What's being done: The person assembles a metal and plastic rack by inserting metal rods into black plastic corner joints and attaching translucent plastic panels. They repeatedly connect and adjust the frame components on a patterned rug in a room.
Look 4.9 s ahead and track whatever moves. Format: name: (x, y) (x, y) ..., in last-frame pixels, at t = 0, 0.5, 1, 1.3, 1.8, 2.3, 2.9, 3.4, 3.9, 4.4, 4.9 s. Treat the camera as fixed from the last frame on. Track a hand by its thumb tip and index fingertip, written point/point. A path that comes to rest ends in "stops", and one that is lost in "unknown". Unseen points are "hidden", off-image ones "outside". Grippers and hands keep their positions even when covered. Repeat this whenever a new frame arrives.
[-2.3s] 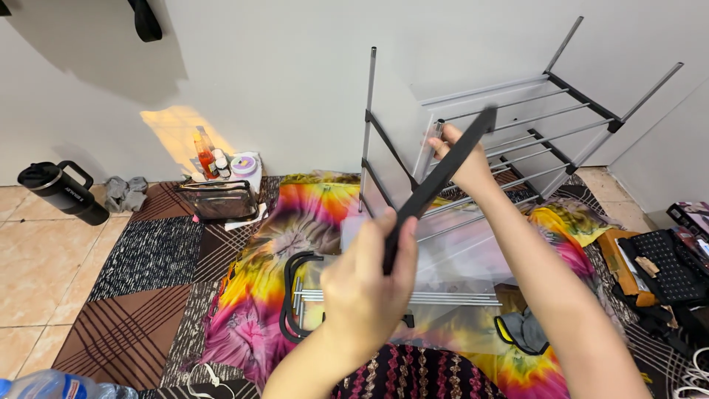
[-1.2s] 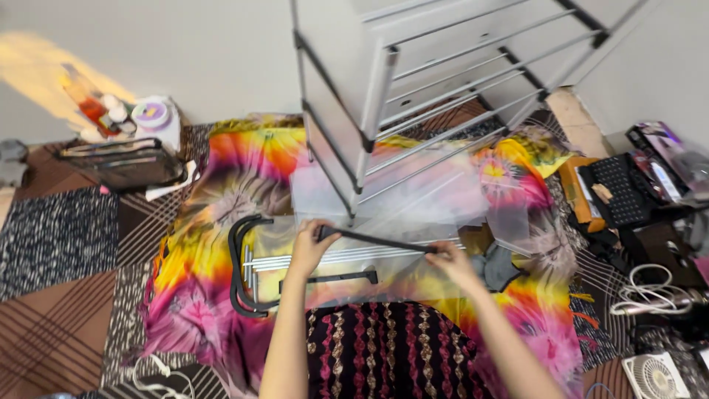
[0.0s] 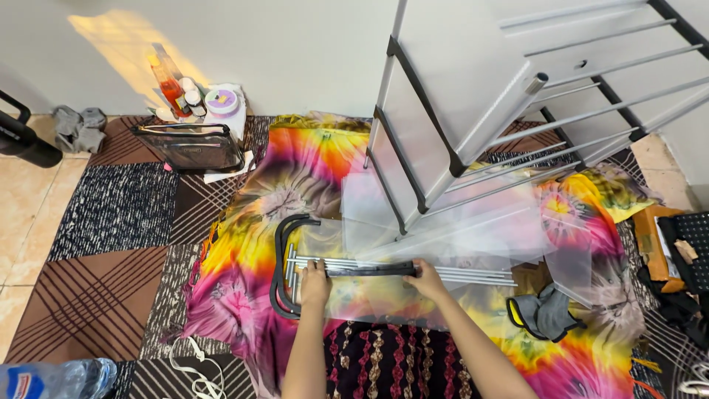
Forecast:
metal and plastic rack: (521, 111) (521, 111) (521, 111) (521, 111) (521, 111) (521, 111) (535, 131) (542, 180) (552, 207) (557, 209) (548, 203)
black plastic connector bar: (366, 270) (349, 246) (320, 189) (308, 197) (311, 199) (321, 198) (339, 231) stops
black plastic connector bar: (360, 274) (341, 243) (312, 207) (291, 202) (301, 200) (306, 211) stops
translucent plastic panel: (460, 61) (460, 61) (460, 61) (460, 61) (460, 61) (460, 61) (460, 61) (388, 56) (416, 135) (420, 126) (398, 107)
left hand: (325, 277)/(321, 258) (300, 218)/(311, 200) (330, 221)/(319, 215) (309, 223)/(296, 216) (312, 234)/(302, 218) (341, 225)/(324, 204) (434, 189)/(427, 152) (363, 185)/(354, 165) (367, 154)/(366, 119) (409, 109)/(370, 59) (373, 135)/(361, 102)
right hand: (400, 275)/(411, 258) (372, 263)/(368, 261) (332, 224)/(330, 222) (328, 219)/(326, 217) (318, 234)/(325, 218) (429, 247)/(427, 234) (588, 142)/(568, 125) (550, 183)/(523, 160) (509, 180)/(515, 209) stops

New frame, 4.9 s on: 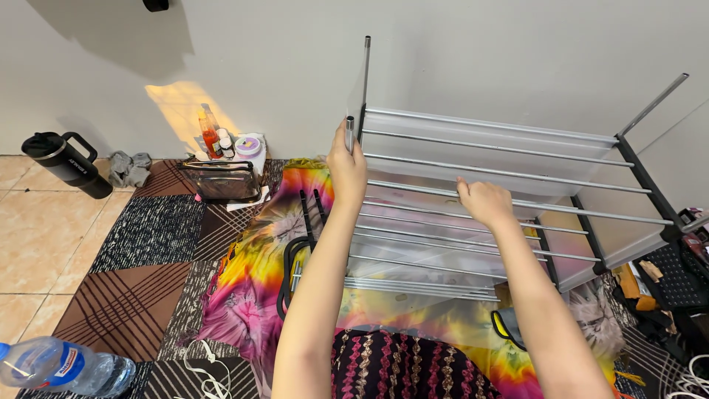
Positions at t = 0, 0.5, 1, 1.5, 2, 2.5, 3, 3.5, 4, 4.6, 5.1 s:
metal and plastic rack: (487, 197) (489, 197) (487, 197) (476, 191) (481, 194) (514, 207) (508, 210) (519, 228) (531, 205) (528, 203) (537, 205)
translucent plastic panel: (357, 111) (358, 107) (359, 106) (373, 131) (458, 164) (515, 196) (512, 204) (549, 222) (568, 190) (553, 195) (555, 197)
left hand: (353, 141)/(345, 120) (355, 130)/(347, 114) (360, 131)/(351, 112) (382, 180)/(372, 141) (510, 230)/(492, 182) (542, 255)/(539, 220) (422, 173)/(417, 179) (451, 202)/(447, 202) (459, 177)/(461, 185) (426, 178)/(447, 193) (423, 187)/(442, 198)
right hand: (460, 181)/(467, 207) (461, 184)/(465, 209) (463, 185)/(467, 208) (486, 165)/(492, 182) (542, 159)/(537, 170) (586, 132)/(548, 152) (532, 141)/(522, 147) (579, 191)/(569, 190) (605, 175)/(597, 174) (520, 138)/(520, 133) (512, 122)/(516, 121)

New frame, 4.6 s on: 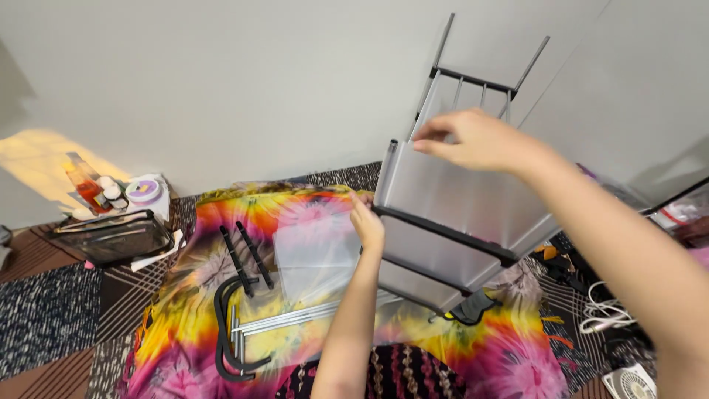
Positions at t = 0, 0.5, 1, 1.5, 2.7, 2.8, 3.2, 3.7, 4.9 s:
translucent plastic panel: (465, 199) (471, 197) (472, 200) (466, 196) (449, 190) (448, 190) (448, 186) (469, 190) (485, 170)
left hand: (351, 195)/(376, 205) (353, 201)/(374, 208) (357, 201)/(373, 199) (361, 192)/(372, 197) (616, 195)/(568, 187) (629, 210)/(574, 196) (631, 185)/(578, 190) (483, 154)/(470, 125) (378, 191)/(373, 184)
right hand: (424, 148)/(424, 140) (413, 132)/(417, 131) (402, 142)/(405, 141) (549, 125)/(534, 127) (493, 256)/(488, 248) (492, 255)/(487, 248) (492, 254)/(486, 247) (519, 258)/(528, 238) (408, 119)/(425, 103)

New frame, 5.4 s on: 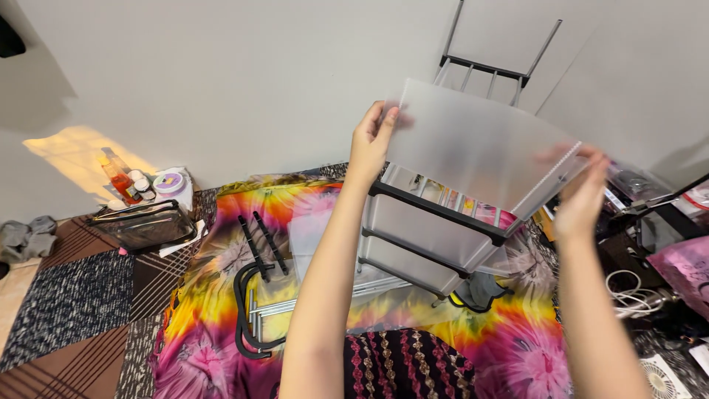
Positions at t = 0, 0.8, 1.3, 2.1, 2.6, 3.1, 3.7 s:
metal and plastic rack: (454, 183) (464, 183) (467, 183) (467, 184) (477, 186) stops
translucent plastic panel: (476, 150) (483, 150) (489, 148) (507, 145) (526, 137) stops
left hand: (393, 110)/(400, 107) (368, 144)/(387, 166) (377, 151)/(394, 177) (506, 230)/(492, 213) (469, 203)/(457, 184) (423, 131)/(423, 132) (423, 134)/(424, 140)
right hand: (598, 157)/(564, 148) (591, 151)/(582, 158) (610, 138)/(598, 150) (626, 121)/(621, 124) (705, 152)/(674, 137) (495, 216)/(498, 209) (619, 147)/(609, 147)

